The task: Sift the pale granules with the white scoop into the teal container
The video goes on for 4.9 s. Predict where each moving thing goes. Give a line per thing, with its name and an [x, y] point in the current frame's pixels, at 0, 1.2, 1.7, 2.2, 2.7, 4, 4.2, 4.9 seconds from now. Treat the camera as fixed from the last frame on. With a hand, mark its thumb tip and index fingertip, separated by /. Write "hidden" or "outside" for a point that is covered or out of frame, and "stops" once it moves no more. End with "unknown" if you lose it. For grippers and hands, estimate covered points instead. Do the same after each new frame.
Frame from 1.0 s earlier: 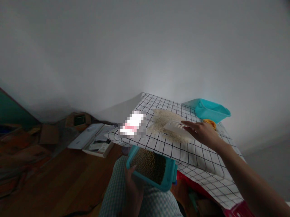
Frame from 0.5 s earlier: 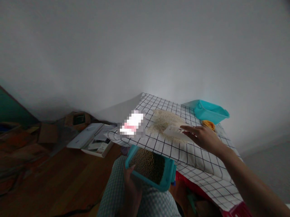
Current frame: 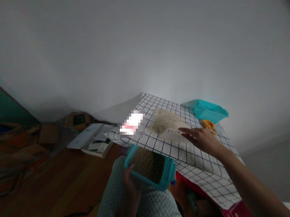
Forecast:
white slotted plastic scoop: [174, 135] [176, 143] [172, 125] [173, 117] [176, 119] [186, 137] [183, 141] [181, 137]
right hand: [184, 133]/[178, 129] [186, 143]/[178, 138] [180, 126]/[173, 122] [176, 118]/[172, 115] [180, 117]/[175, 114] [190, 130]/[186, 126] [188, 133]/[183, 129] [185, 131]/[181, 127]

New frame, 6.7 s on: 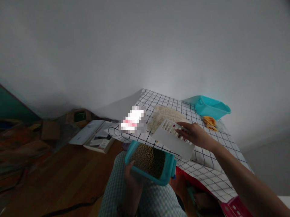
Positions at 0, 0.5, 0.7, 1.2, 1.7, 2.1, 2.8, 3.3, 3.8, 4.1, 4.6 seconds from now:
white slotted plastic scoop: [174, 138] [175, 128] [172, 124] [177, 115] [177, 113] [172, 115] [167, 114] [165, 116] [165, 122] [164, 125] [166, 129]
pile of pale granules: [165, 118] [162, 119] [164, 120] [168, 123] [168, 123] [168, 125] [167, 127] [167, 129] [166, 128] [165, 123] [163, 120]
right hand: [177, 130]/[171, 127] [178, 122]/[174, 119] [175, 118]/[172, 115] [181, 110]/[177, 105] [179, 107]/[177, 103] [174, 109]/[171, 105] [170, 108]/[166, 104] [172, 111]/[165, 108] [170, 116]/[163, 114] [168, 120]/[162, 118] [170, 124]/[164, 121]

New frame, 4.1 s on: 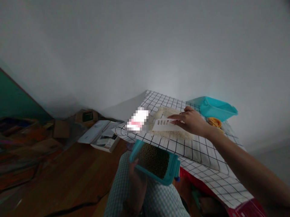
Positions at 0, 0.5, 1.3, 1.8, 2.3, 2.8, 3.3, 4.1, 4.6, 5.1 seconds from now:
white slotted plastic scoop: [169, 125] [171, 129] [172, 132] [172, 134] [175, 123] [189, 111] [180, 112] [189, 111] [178, 111] [183, 106]
right hand: [172, 121]/[166, 119] [175, 124]/[169, 122] [177, 128]/[170, 124] [177, 129]/[170, 126] [178, 121]/[174, 117] [192, 106]/[190, 102] [184, 106]/[181, 103] [191, 105]/[189, 103] [182, 104]/[180, 102] [187, 101]/[185, 98]

